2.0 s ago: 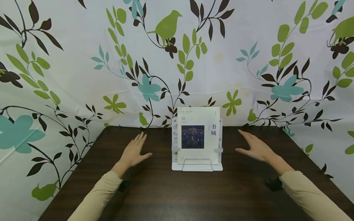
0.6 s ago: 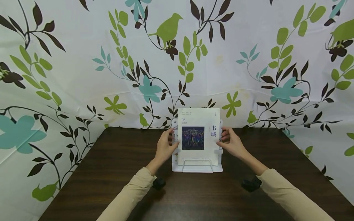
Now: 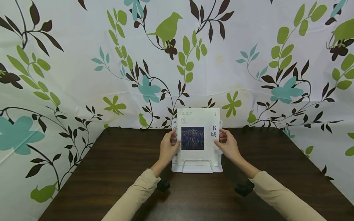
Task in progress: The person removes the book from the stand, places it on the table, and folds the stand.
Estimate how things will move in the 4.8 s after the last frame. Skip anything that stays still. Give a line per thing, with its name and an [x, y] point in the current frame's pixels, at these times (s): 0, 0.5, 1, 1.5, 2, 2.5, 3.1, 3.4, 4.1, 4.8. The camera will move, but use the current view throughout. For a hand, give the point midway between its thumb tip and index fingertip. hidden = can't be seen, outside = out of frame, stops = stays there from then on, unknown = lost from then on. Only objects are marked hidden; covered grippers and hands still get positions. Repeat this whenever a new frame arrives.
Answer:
white book with dark cover picture: [198, 137] [198, 137] [198, 137] [199, 138] [199, 138] [198, 133] [198, 123] [199, 119] [207, 128] [222, 145]
left hand: [176, 137] [178, 138] [178, 139] [178, 138] [178, 139] [176, 133] [175, 124] [175, 120] [184, 131] [198, 145]
right hand: [217, 137] [218, 137] [218, 137] [217, 136] [218, 136] [218, 130] [218, 121] [220, 117] [227, 124] [241, 138]

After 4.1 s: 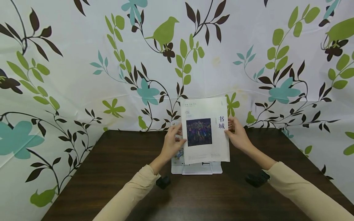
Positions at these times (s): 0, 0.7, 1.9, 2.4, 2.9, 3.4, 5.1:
white book with dark cover picture: [205, 130] [221, 146] [248, 168] [259, 177] [260, 179] [257, 179] [256, 180]
left hand: [183, 132] [196, 146] [223, 166] [234, 175] [234, 179] [233, 180] [232, 181]
right hand: [225, 125] [239, 139] [262, 160] [271, 170] stops

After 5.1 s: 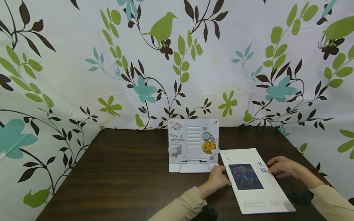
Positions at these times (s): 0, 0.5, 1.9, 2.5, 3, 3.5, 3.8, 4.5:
left hand: [229, 179] [209, 167] [167, 142] [168, 141] [169, 142] [171, 140] [171, 139] [174, 136]

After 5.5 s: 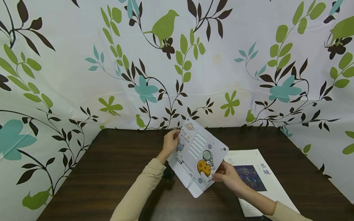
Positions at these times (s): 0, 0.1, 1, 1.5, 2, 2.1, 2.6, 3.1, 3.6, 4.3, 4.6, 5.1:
left hand: [178, 135] [178, 135] [178, 136] [177, 138] [180, 151] [181, 155] [189, 177] [190, 182] [190, 184] [186, 183] [182, 180] [176, 176]
right hand: [211, 170] [211, 170] [211, 172] [218, 168] [222, 157] [223, 154] [226, 144] [225, 146] [225, 146] [223, 149] [220, 152] [211, 156]

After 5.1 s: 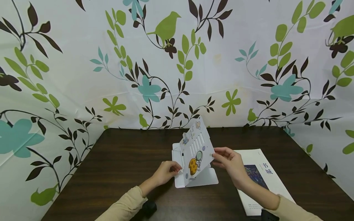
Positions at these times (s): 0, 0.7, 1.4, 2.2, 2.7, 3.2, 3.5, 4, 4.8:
left hand: [178, 174] [175, 170] [189, 168] [191, 175] [189, 175] [189, 175] [189, 176] [184, 174] [185, 174]
right hand: [212, 154] [208, 154] [211, 154] [199, 165] [199, 164] [200, 164] [201, 165] [199, 166] [197, 168]

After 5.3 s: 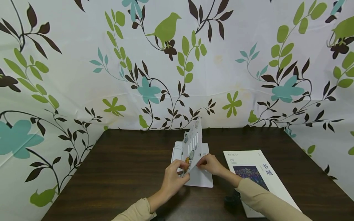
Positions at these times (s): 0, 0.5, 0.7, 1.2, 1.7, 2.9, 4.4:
white folding book stand with space cartoons: [192, 153] [194, 156] [195, 156] [196, 157] [197, 158] [200, 165] [200, 166]
left hand: [187, 173] [188, 177] [189, 177] [190, 178] [192, 179] [199, 187] [172, 174]
right hand: [197, 168] [205, 155] [213, 150] [218, 151] [218, 154] [224, 167] [218, 168]

